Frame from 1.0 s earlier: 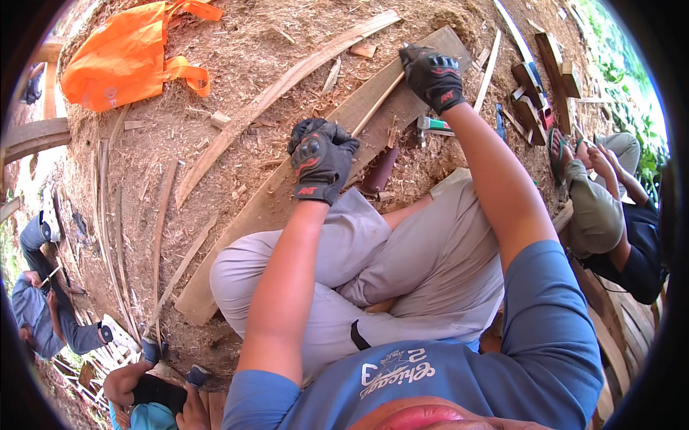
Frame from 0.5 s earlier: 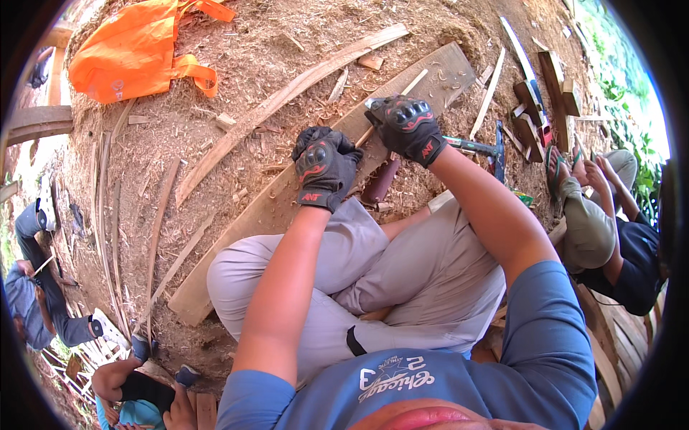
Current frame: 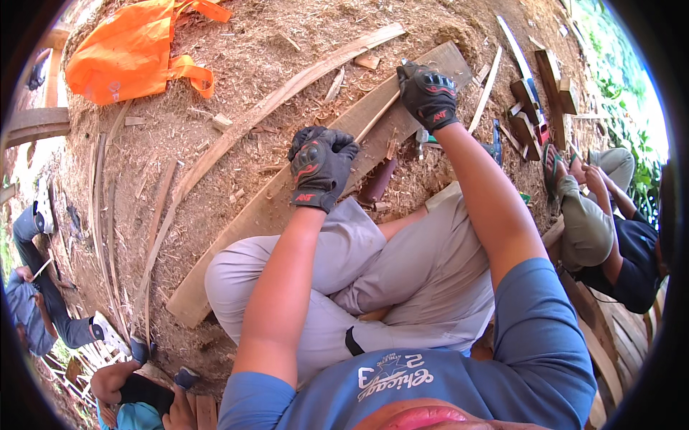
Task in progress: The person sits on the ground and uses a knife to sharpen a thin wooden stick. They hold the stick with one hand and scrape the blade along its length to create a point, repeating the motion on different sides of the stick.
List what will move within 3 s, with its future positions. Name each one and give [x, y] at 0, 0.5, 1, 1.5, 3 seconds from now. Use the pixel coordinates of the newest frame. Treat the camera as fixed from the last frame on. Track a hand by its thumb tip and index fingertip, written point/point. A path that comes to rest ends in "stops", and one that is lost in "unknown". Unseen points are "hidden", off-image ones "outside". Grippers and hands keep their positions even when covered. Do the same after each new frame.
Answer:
thin wooden stick: [378, 116] [385, 116] [400, 101] [371, 128] [380, 122]
small knife: [403, 64] [419, 65] [357, 126] [376, 98] [397, 80]
right hand: [402, 76]/[410, 80] [418, 75]/[421, 77] [372, 139]/[371, 134] [387, 109]/[384, 102] [400, 90]/[402, 88]

